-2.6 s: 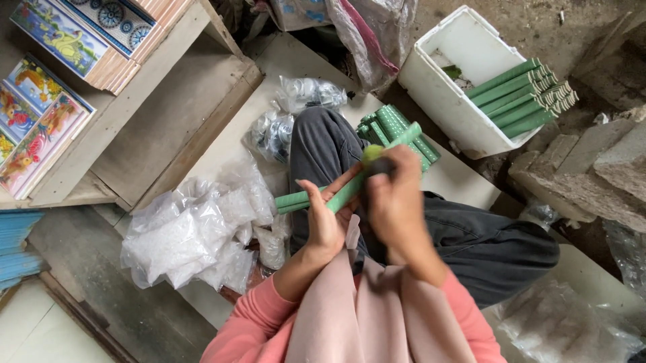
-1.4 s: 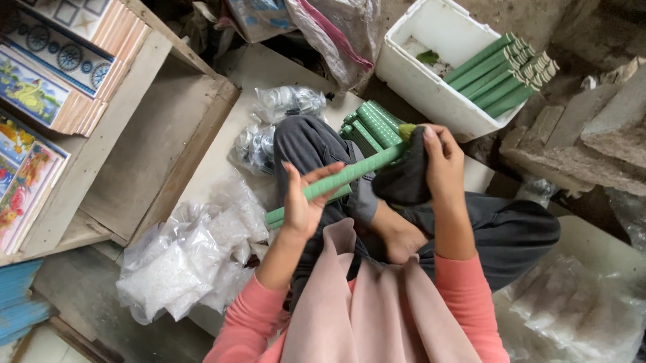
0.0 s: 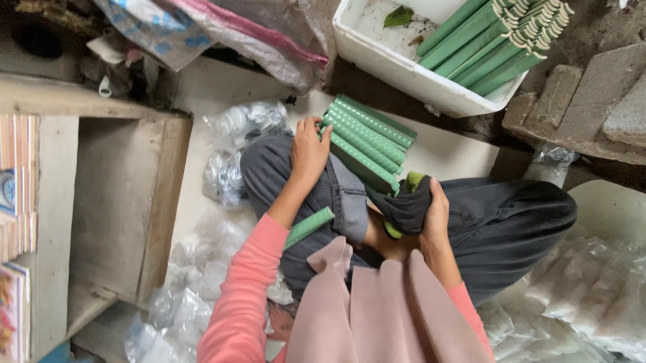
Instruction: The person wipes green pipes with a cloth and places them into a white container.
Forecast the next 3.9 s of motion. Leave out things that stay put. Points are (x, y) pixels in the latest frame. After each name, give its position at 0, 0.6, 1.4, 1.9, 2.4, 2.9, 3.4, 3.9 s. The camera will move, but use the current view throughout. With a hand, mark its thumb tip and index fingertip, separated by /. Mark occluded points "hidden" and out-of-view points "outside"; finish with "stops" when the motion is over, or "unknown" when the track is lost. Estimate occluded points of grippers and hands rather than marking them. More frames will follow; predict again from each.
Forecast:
black and lime-green cloth: (406, 207) (324, 239) (348, 304) (283, 330) (341, 279) (404, 280) (390, 265) (393, 250)
green ribbed pipe piece: (361, 159) (350, 137) (350, 137) hidden hidden hidden hidden hidden
green ribbed pipe piece: (303, 228) (300, 199) (328, 225) (351, 195) (337, 232) (354, 185) (363, 186) (362, 181)
left hand: (327, 127)/(317, 122) (234, 240)/(231, 232) (221, 358)/(251, 324) (292, 306)/(287, 285) (269, 331)/(292, 296) (287, 197)/(310, 185) (335, 162)/(329, 149) (339, 167)/(323, 148)
right hand: (430, 176)/(425, 174) (308, 217)/(316, 189) (358, 274)/(372, 234) (278, 334)/(277, 327) (332, 283)/(337, 276) (417, 237)/(410, 211) (403, 233)/(402, 218) (403, 219)/(401, 206)

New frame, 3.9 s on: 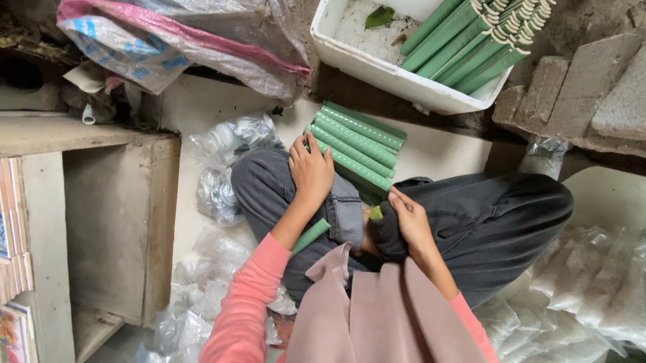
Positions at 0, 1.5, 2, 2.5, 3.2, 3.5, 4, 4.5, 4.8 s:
black and lime-green cloth: (386, 228) outside outside (419, 323) (431, 246) (426, 232) (454, 241) (470, 192) (470, 192)
green ribbed pipe piece: (351, 164) (365, 274) (365, 274) hidden hidden hidden hidden hidden hidden
green ribbed pipe piece: (304, 240) (353, 244) (350, 224) (362, 259) (390, 166) (386, 157) (388, 163) (385, 189) (385, 189)
left hand: (327, 152)/(309, 134) (321, 300)/(330, 268) (327, 288)/(327, 257) (298, 306)/(334, 275) (359, 144)/(350, 142) (365, 142)/(351, 130) (364, 142)/(353, 128) (435, 93)/(440, 76) (467, 56)/(467, 26)
right hand: (393, 197)/(391, 185) (355, 361)/(356, 329) (317, 346)/(316, 337) (434, 200)/(430, 203) (437, 189)/(430, 202) (424, 178)/(425, 189) (434, 197)/(440, 200) (484, 167)/(486, 148) (530, 40)/(537, 11)

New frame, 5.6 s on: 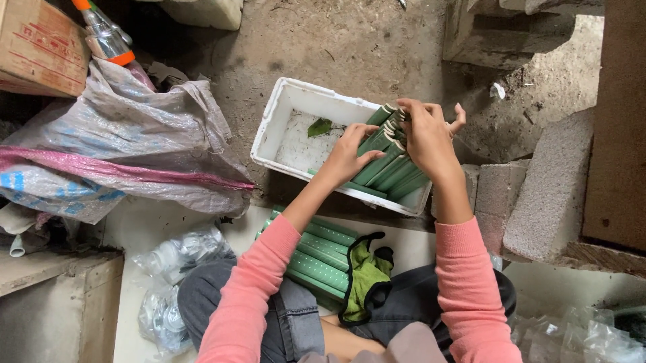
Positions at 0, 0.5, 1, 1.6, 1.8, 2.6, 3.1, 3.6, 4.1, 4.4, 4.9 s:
black and lime-green cloth: (366, 279) (366, 279) (366, 279) (366, 279) (366, 279) (366, 279) (366, 279) (366, 279) (366, 279) (366, 279) (355, 233)
bundle of green pipe pieces: (376, 149) (378, 150) (378, 143) (373, 138) (371, 136) (241, 259) (250, 313) (234, 325) (241, 340) stops
green ribbed pipe piece: hidden hidden hidden hidden hidden (236, 277) (248, 325) (242, 355) outside (230, 300) (246, 303)
left hand: (383, 153)/(377, 129) (391, 153)/(378, 127) (388, 150)/(377, 126) (383, 153)/(373, 129) (379, 149)/(371, 131) (203, 262)/(189, 248) (218, 312)/(198, 311) outside/(180, 353) outside/(144, 344) (169, 355)/(184, 274) (216, 298)/(226, 247)
right hand: (405, 126)/(401, 103) (397, 131)/(403, 109) (395, 129)/(399, 117) (391, 128)/(379, 120) (392, 129)/(382, 113) (303, 239)/(290, 218) (286, 293)/(282, 277) (275, 306)/(266, 288) (273, 333)/(259, 329) (299, 307)/(287, 290) (364, 238)/(370, 231)

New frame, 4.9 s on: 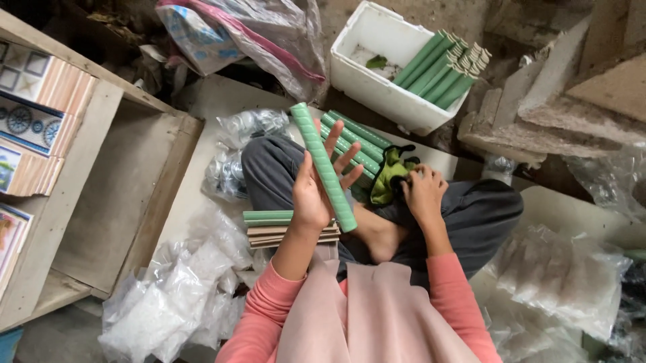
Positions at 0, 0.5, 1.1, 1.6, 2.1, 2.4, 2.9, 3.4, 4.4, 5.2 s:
black and lime-green cloth: (396, 176) (370, 179) (325, 182) (334, 194) (307, 181) (331, 158) (346, 221) (387, 214) (398, 224) (378, 233)
green ribbed pipe piece: (323, 167) (318, 153) (270, 132) (291, 164) (304, 177) (317, 181) (308, 150) (366, 170) (364, 170) (356, 167)
left hand: (306, 151)/(317, 121) (303, 136)/(326, 98) (262, 132)/(266, 87) (280, 151)/(281, 114) (300, 172)/(295, 140) (307, 176)/(301, 147) (297, 145)/(287, 116) (335, 155)/(328, 148) (341, 150)/(333, 144) (270, 244)/(257, 230)
right hand: (403, 183)/(409, 178) (373, 212)/(382, 199) (305, 177)/(298, 165) (301, 177)/(297, 177) (297, 162)/(290, 159) (317, 126)/(313, 110) (341, 196)/(341, 185) (406, 186)/(410, 183) (413, 201)/(420, 203) (347, 235)/(343, 223)

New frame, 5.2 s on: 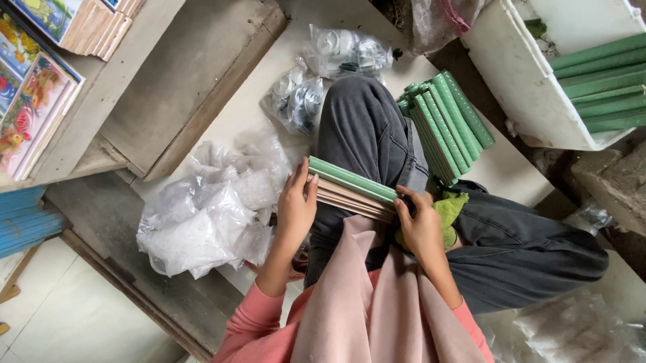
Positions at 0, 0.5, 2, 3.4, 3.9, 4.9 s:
black and lime-green cloth: (436, 217) (437, 223) (520, 193) (495, 179) (525, 118) (470, 168)
green ribbed pipe piece: (353, 179) (355, 184) (550, 96) (542, 83) (446, 101) (424, 108)
left hand: (316, 179)/(307, 158) (320, 182)/(319, 178) (407, 152)/(413, 126) (408, 136)/(414, 106) (350, 96)/(374, 84) (393, 88)/(386, 86)
right hand: (397, 201)/(397, 187) (403, 194)/(408, 181) (457, 225)/(456, 189) (475, 192)/(456, 159) (624, 74)/(589, 51) (449, 127)/(456, 119)

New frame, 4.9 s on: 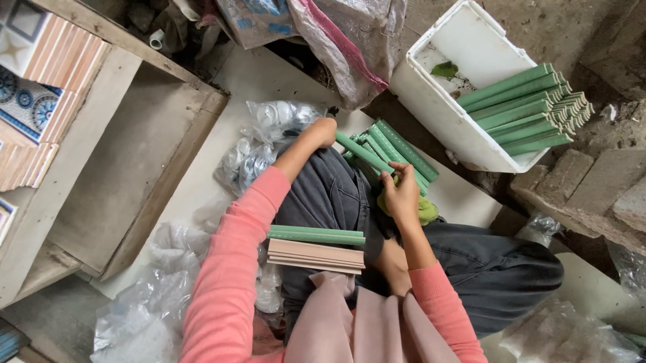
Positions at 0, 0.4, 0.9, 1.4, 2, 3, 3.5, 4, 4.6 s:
black and lime-green cloth: (412, 207) (412, 206) (395, 216) (391, 238) (392, 255) (390, 316) (419, 312) (424, 289) (491, 320)
green ribbed pipe piece: (363, 154) (360, 153) (346, 148) stops
green ribbed pipe piece: (317, 238) (317, 238) (317, 238) (306, 235) (342, 257) (487, 243) (417, 206) (425, 232) (461, 274)
left hand: (335, 136)/(329, 134) (332, 139)/(332, 139) (274, 146)/(280, 141) (270, 246)/(257, 226) (293, 260)/(297, 244) (363, 280)/(368, 247) (323, 242)/(334, 212) (326, 245)/(361, 220) (389, 222)/(424, 231)
right hand: (385, 172)/(390, 163) (377, 170)/(385, 162) (387, 186)/(397, 188) (359, 240)/(359, 223) (401, 240)/(404, 231) (416, 314)/(406, 305) (423, 306)/(396, 273) (458, 277)/(439, 256) (515, 278)/(507, 271)

